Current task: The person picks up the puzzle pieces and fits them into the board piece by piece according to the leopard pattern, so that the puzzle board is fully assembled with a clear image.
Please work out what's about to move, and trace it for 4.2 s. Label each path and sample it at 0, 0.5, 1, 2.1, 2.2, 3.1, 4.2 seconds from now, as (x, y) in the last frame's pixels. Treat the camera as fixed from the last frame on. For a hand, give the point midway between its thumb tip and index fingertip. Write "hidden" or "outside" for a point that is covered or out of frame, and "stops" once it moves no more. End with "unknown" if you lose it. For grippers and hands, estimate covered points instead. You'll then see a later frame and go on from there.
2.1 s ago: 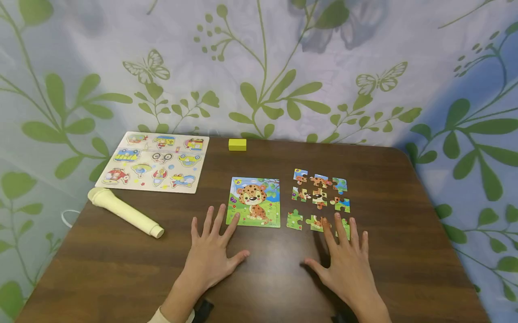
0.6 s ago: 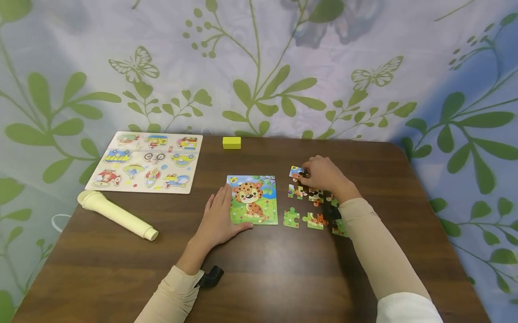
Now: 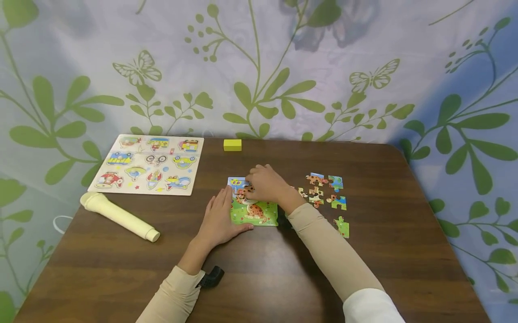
leopard forehead puzzle piece: (316, 179) (316, 179) (316, 179) (317, 179) (317, 179) (259, 182) (252, 181)
right hand: (250, 188) (245, 189) (243, 186) (323, 179) (328, 180) (274, 184) (275, 181)

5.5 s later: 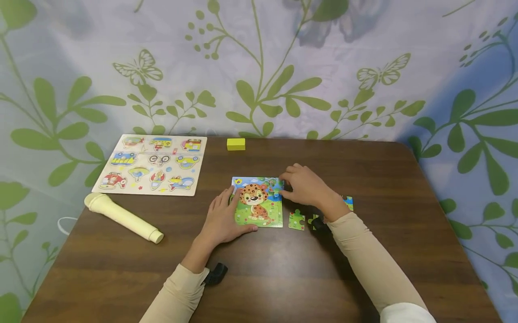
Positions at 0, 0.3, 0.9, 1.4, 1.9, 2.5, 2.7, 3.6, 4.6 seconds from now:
leopard cheek and ladybug puzzle piece: hidden hidden hidden (300, 194) (297, 194) (242, 198) stops
right hand: (285, 188) (277, 190) (278, 189) (310, 199) (306, 198) (251, 203) (250, 201) (248, 199) (331, 201)

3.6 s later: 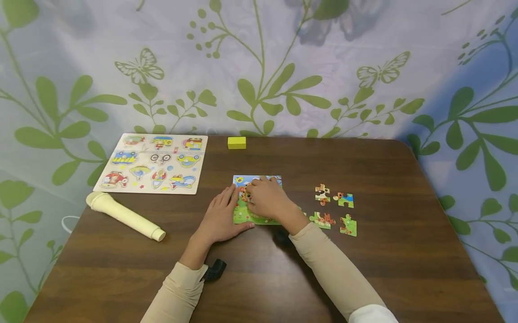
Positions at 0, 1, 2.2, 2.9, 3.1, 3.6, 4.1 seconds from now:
leopard nose puzzle piece: (322, 194) (322, 194) (257, 197) stops
blue and green edge puzzle piece: (346, 199) (346, 199) (346, 199) (346, 199) (345, 199) (343, 199) (307, 191)
right hand: (250, 197) (332, 199) (267, 202) (271, 203) (319, 200) (353, 204) (318, 196)

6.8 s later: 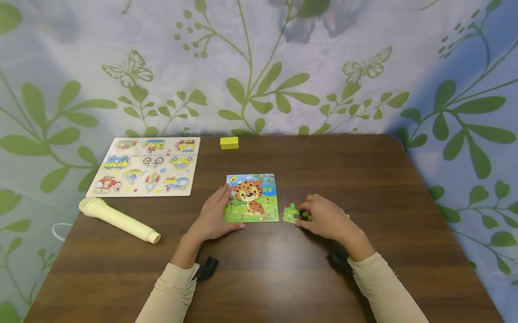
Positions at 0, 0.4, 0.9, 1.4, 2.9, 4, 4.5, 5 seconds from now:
green grass corner puzzle piece: (291, 214) (268, 211) (236, 209) stops
leopard paws puzzle piece: (315, 215) (315, 215) (315, 215) (315, 215) (315, 217) (251, 210) stops
right hand: (301, 220) (280, 215) (246, 210) (240, 211) (323, 219) (260, 212) stops

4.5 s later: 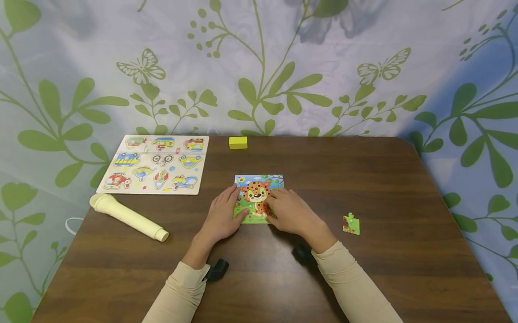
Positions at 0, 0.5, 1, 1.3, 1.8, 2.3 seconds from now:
green corner puzzle piece with leopard tail: (351, 224) (351, 224) (350, 224) (350, 223) (279, 212) (277, 214)
right hand: (270, 214) (267, 216) (326, 218) (358, 230) (291, 217) (284, 216)

